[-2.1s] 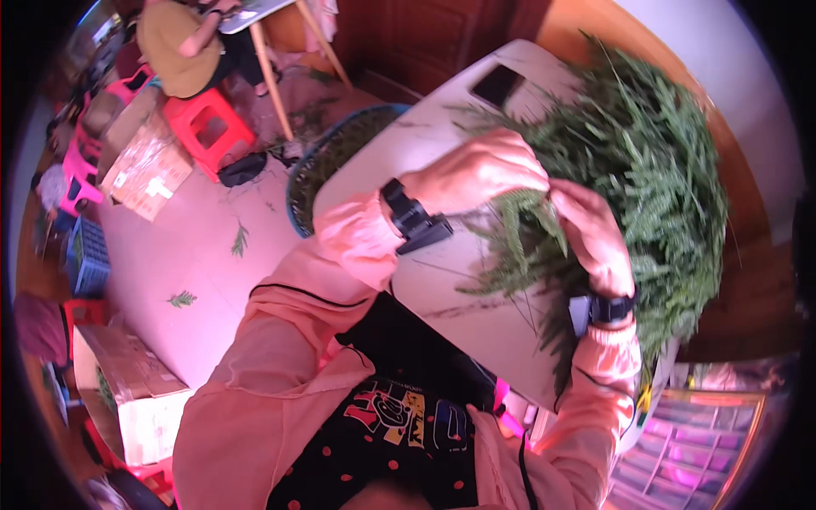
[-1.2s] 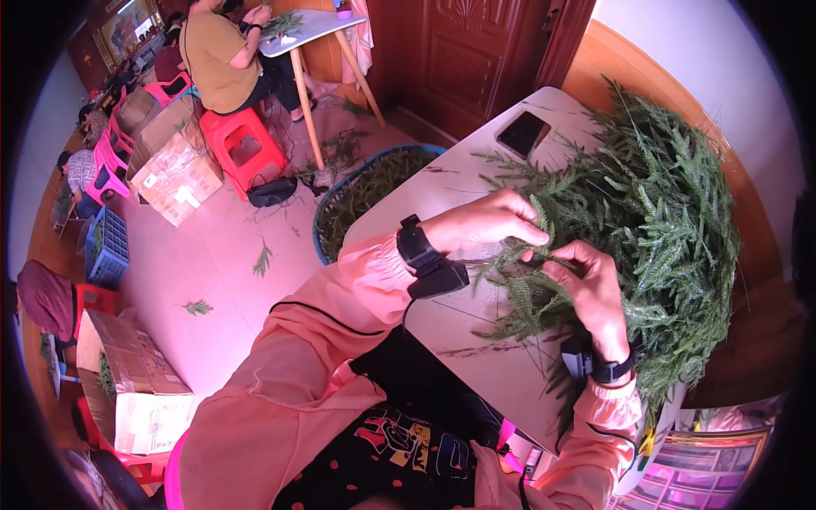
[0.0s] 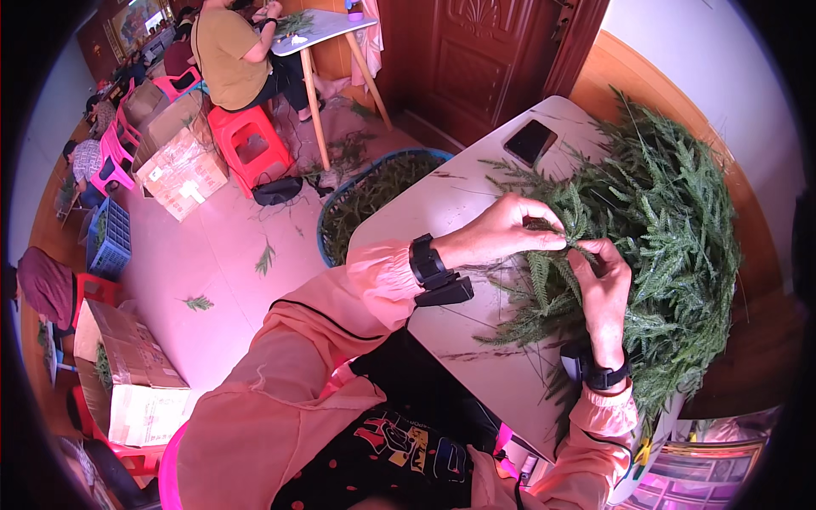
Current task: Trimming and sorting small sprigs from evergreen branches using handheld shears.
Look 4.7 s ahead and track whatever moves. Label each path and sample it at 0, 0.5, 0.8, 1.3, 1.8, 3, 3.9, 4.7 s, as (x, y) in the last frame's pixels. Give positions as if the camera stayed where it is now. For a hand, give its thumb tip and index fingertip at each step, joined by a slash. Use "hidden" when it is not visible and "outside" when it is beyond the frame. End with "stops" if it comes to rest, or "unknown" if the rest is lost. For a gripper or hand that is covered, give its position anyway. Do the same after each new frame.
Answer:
green evergreen sprig: (565, 240) (563, 237) (560, 240) (561, 236) (559, 236) (551, 267) (540, 257) (550, 237)
left hand: (561, 238)/(554, 244) (558, 242)/(553, 245) (557, 243)/(551, 245) (551, 245)/(551, 236) (552, 242)/(551, 233) (542, 254)/(567, 248) (538, 246)/(533, 252) (540, 218)/(555, 222)
right hand: (572, 257)/(575, 250) (572, 253)/(581, 229) (572, 252)/(576, 232) (571, 246)/(583, 228) (566, 252)/(572, 233) (571, 252)/(559, 243) (550, 269)/(563, 217) (585, 246)/(586, 235)

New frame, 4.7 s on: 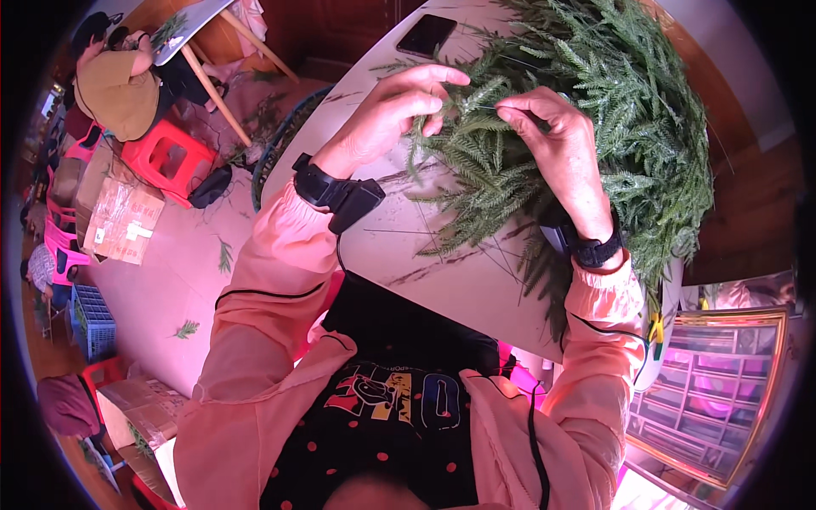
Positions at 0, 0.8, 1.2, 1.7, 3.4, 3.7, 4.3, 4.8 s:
yellow and green handled pliers: (655, 329) (655, 329) (655, 329) (682, 337) (491, 150) (492, 150) (491, 151) (505, 137)
green evergreen sprig: (462, 117) (448, 117) (456, 105) (447, 110) (467, 137) (467, 138) (468, 135) (470, 132)
left hand: (439, 100)/(462, 100) (433, 107)/(451, 104) (436, 103)/(449, 90) (437, 104)/(459, 96) (455, 138)/(474, 130) (454, 139)/(474, 130) unknown
right hand: (507, 116)/(505, 105) (686, 212)/(692, 188) (660, 334)/(670, 324) (693, 336)/(683, 322) (488, 176)/(475, 159) (488, 176)/(474, 159) (485, 171)/(475, 167) (497, 162)/(480, 143)

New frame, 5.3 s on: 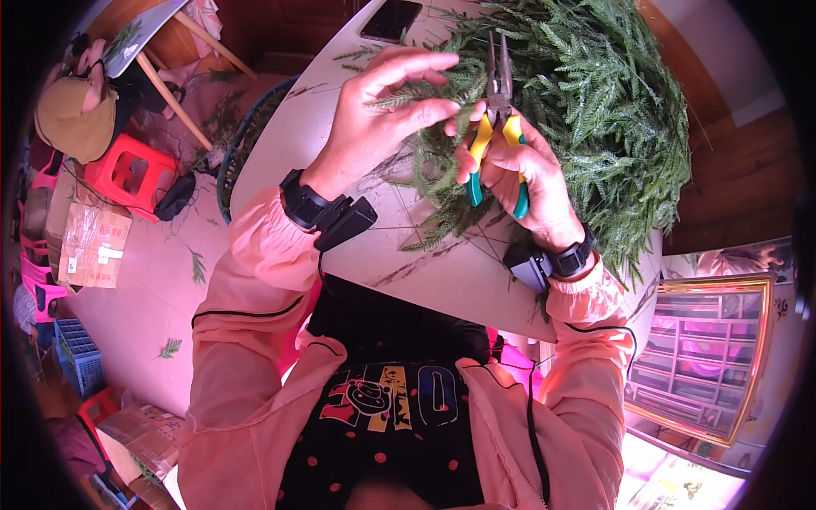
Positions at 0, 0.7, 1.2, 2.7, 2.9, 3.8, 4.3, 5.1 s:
yellow and green handled pliers: (498, 122) (513, 103) (535, 145) (658, 304) (644, 302) hidden hidden (625, 310)
green evergreen sprig: (453, 108) (436, 84) (228, 80) hidden hidden hidden hidden hidden
left hand: (443, 108)/(452, 63) (416, 98)/(427, 58) (204, 95)/(202, 79) (229, 236)/(250, 196) (246, 269)/(266, 232) (207, 257)/(225, 230) (215, 247)/(232, 223) unknown
right hand: (499, 153)/(468, 111) (520, 127)/(491, 94) (586, 148)/(552, 103) (651, 296)/(663, 284) (640, 291)/(647, 282) (627, 223)/(621, 208) (415, 482)/(386, 498) (710, 366)/(720, 329)

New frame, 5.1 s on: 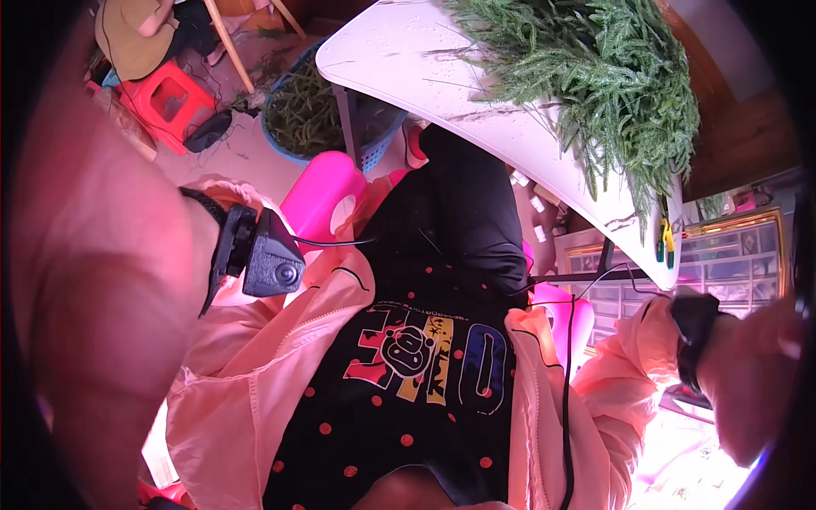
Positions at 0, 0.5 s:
right hand: (751, 303)/(757, 263) (715, 415)/(726, 402)

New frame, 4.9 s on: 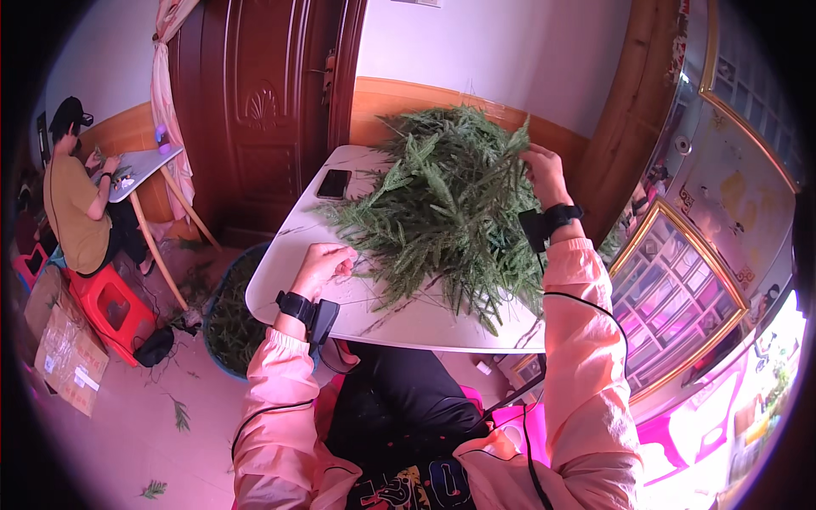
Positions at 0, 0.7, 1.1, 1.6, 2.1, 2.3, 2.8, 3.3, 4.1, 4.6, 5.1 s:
green evergreen sprig: (501, 166) (429, 177) (364, 228) (362, 234) (321, 215) (321, 210) (323, 212) (338, 205) (335, 254) (346, 261) (346, 272)
right hand: (522, 152)/(522, 148) (448, 139)/(453, 152) (359, 214)/(364, 224) (381, 204)/(374, 200) (368, 250)/(352, 231) (371, 256)/(353, 244) (368, 259)/(356, 253) (361, 259)/(352, 250) (353, 269)/(355, 262) (357, 259)/(357, 250) (352, 262)/(355, 258)

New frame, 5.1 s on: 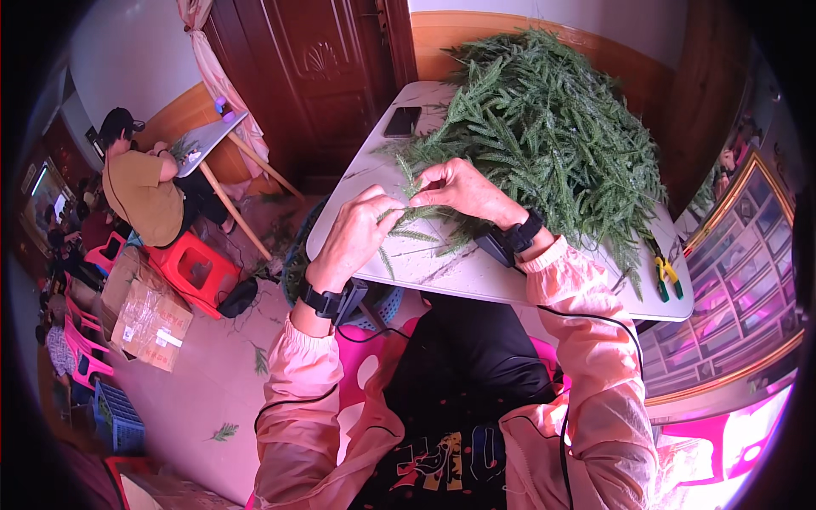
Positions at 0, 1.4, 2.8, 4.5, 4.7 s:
green evergreen sprig: (407, 214) (397, 225) (391, 237) stops
left hand: (397, 215)/(398, 208) (387, 209)/(392, 203) (390, 216)/(390, 219) (378, 217)/(376, 213) (383, 218)/(393, 203)
right hand: (413, 203)/(418, 198) (410, 209)/(390, 189) (405, 231)/(405, 222) (401, 218)/(393, 213) (409, 214)/(397, 212)

